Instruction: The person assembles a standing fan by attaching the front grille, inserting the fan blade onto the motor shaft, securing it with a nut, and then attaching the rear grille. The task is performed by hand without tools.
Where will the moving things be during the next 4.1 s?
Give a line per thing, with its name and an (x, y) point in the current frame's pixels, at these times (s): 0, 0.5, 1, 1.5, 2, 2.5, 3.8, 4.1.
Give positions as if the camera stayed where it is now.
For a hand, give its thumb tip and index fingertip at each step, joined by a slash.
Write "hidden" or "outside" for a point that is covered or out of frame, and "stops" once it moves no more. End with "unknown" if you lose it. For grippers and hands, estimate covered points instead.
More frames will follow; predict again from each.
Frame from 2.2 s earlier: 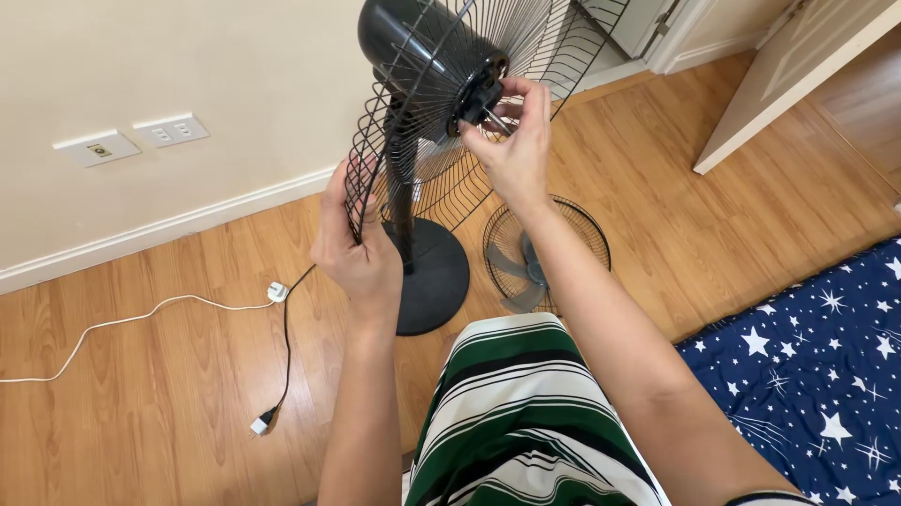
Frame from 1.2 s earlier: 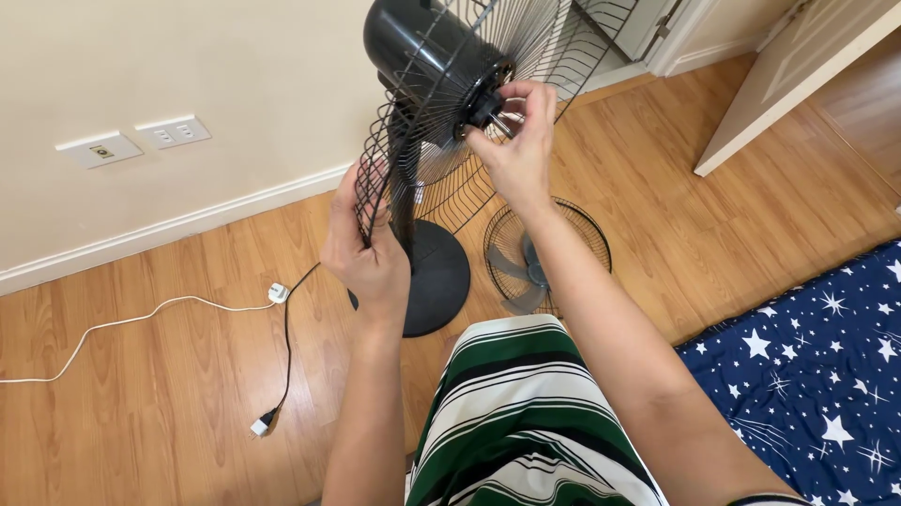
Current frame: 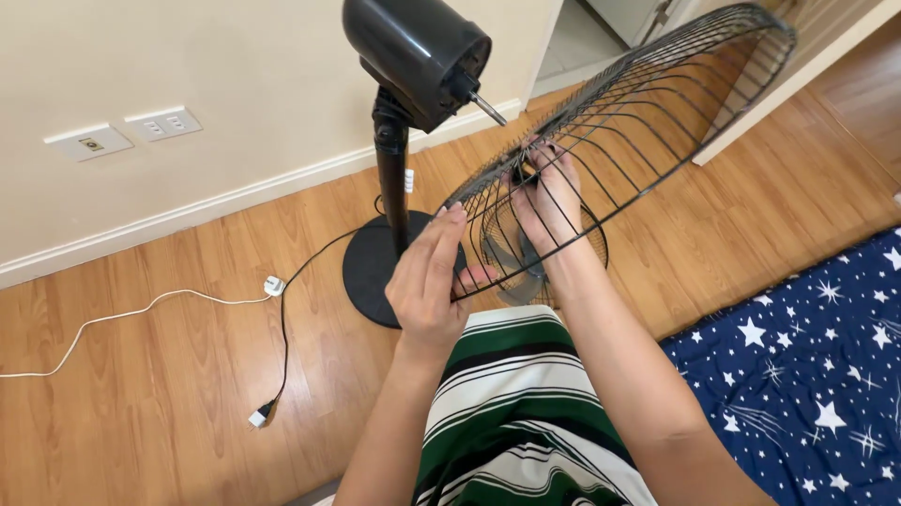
black wire rear fan grille: (584, 148) (587, 196) (520, 228) (512, 243) (525, 258) stops
black plastic lock nut: (527, 171) (589, 257) (573, 294) (530, 291) (550, 285) hidden (549, 278) (549, 278)
left hand: (492, 252)/(457, 214) (513, 203)/(505, 191) (447, 234)/(452, 244) (448, 255)/(451, 264) (442, 278)/(433, 288) (397, 232)/(394, 227) (465, 123)/(467, 121) (454, 105)/(469, 105)
right hand: (535, 152)/(539, 142) (593, 246)/(591, 246) (574, 294)/(581, 291) (534, 291)/(535, 285) (550, 300)/(553, 291) (535, 173)/(523, 182) (514, 78)/(518, 94) (523, 78)/(528, 95)

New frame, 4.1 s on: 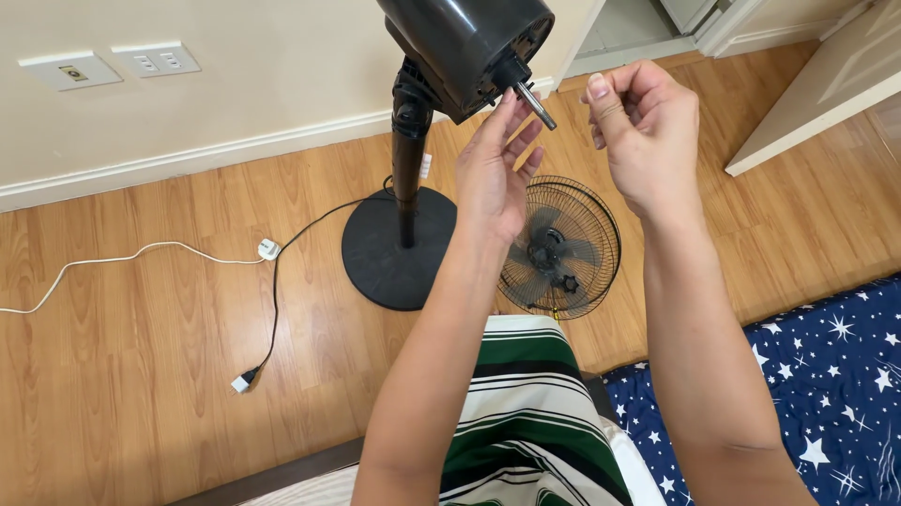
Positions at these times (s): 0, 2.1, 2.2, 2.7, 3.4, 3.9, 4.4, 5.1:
black fan stand with motor head: (456, 53) (478, 51) (467, 44) (446, 47) (521, 47) stops
left hand: (506, 100)/(522, 99) outside outside (356, 24)/(417, 59) (328, 42)/(370, 41) (407, 152)/(433, 215) (601, 193)/(573, 247) (475, 248)/(446, 246)
right hand: (591, 79)/(592, 99) (507, 75)/(532, 74) (515, 72)/(535, 67) (500, 82)/(519, 57) (612, 92)/(573, 116) (610, 117)/(573, 204) (739, 202)/(676, 260) (577, 324)/(584, 329)

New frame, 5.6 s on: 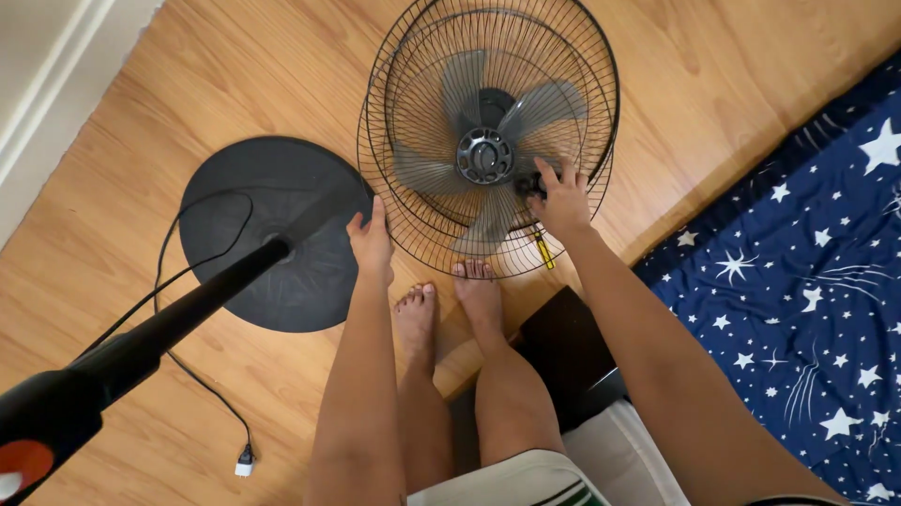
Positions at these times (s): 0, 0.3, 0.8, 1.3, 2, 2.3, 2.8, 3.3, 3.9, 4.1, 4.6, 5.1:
black wire rear fan grille: (484, 155) (490, 156) (568, 113) (874, 224) outside outside (892, 231) (769, 249) hidden hidden outside outside
black plastic lock nut: (536, 184) (537, 192) (714, 218) outside hidden hidden hidden hidden hidden hidden hidden hidden
left hand: (378, 203)/(361, 215) (385, 195)/(385, 210) (351, 205)/(351, 187) outside outside outside outside outside outside outside outside outside
right hand: (533, 200)/(540, 159) (539, 209)/(545, 177) (714, 221)/(739, 198) outside unknown

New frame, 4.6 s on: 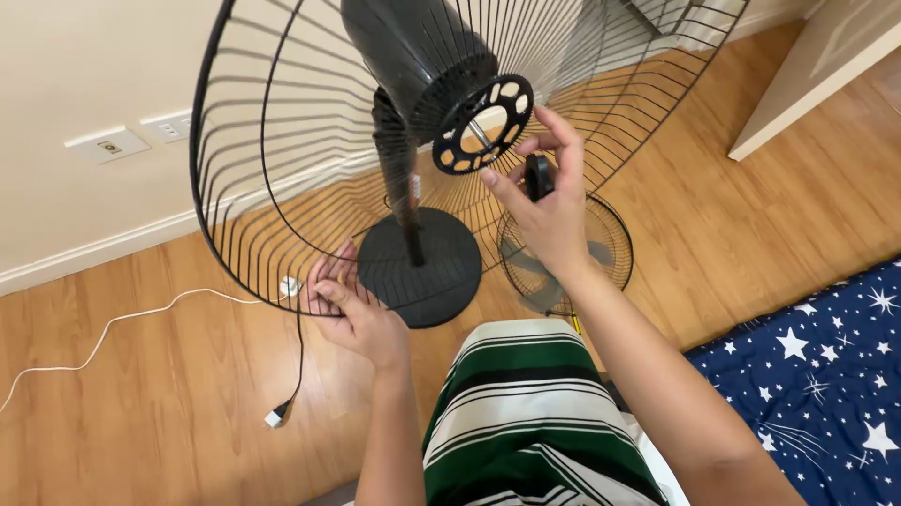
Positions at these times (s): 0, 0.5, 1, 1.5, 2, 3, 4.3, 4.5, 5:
black wire rear fan grille: (479, 124) (481, 125) (449, 103) (448, 98) (442, 96) (445, 95) (438, 93) stops
black plastic lock nut: (538, 177) (525, 174) (494, 146) (491, 128) (517, 149) (485, 132) (442, 108) stops
left hand: (319, 285)/(327, 262) (329, 283)/(341, 262) (311, 260)/(320, 238) (353, 217)/(343, 212) (341, 213)/(335, 211) stops
right hand: (488, 175)/(537, 112) (472, 174)/(528, 108) (438, 153)/(496, 71) (441, 132)/(497, 67) (486, 165)/(522, 129) (501, 148)/(506, 167) (425, 135)/(460, 83) (419, 128)/(459, 78) (463, 74)/(454, 109)

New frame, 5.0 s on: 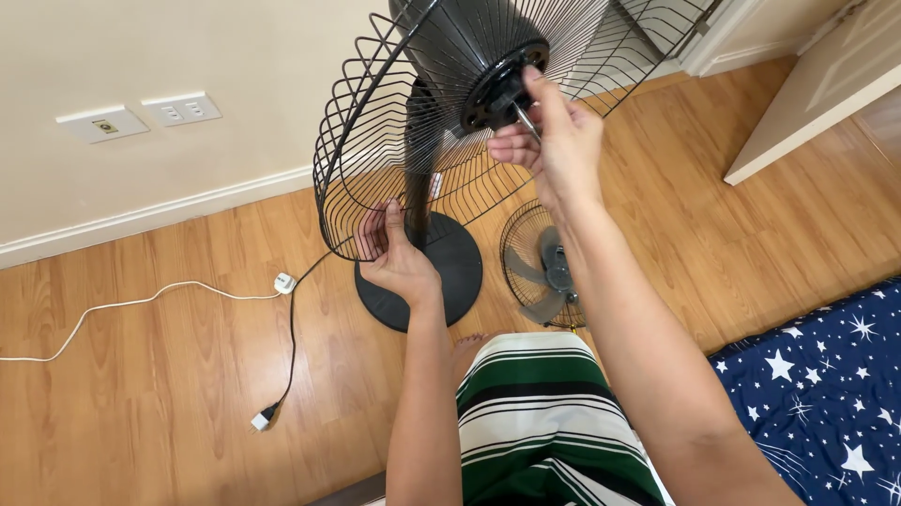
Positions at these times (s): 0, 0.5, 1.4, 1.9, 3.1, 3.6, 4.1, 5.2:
right hand: (537, 73)/(517, 108) (491, 122)/(533, 82) (498, 132)/(515, 88) (484, 109)/(520, 79) (496, 127)/(508, 99) (510, 125)/(485, 109) (488, 123)/(527, 89) (492, 122)/(514, 84)

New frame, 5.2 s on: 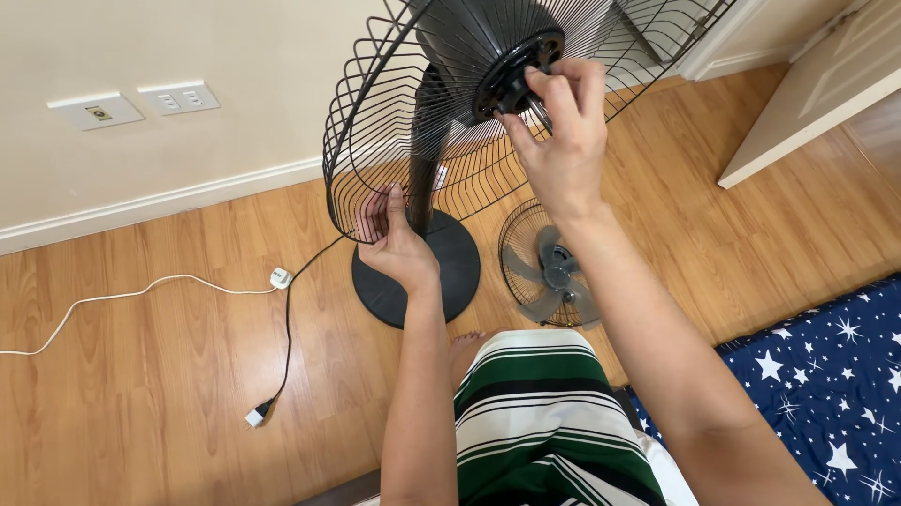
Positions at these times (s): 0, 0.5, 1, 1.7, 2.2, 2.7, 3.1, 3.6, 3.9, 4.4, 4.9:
right hand: (505, 115)/(531, 76) (510, 94)/(545, 78) (573, 63)/(567, 75) (506, 111)/(541, 70) (533, 68)/(539, 89) (507, 83)/(554, 70) (497, 113)/(545, 69) (496, 119)/(542, 65) (509, 107)/(540, 75) (509, 93)/(556, 65) (500, 88)/(553, 72)

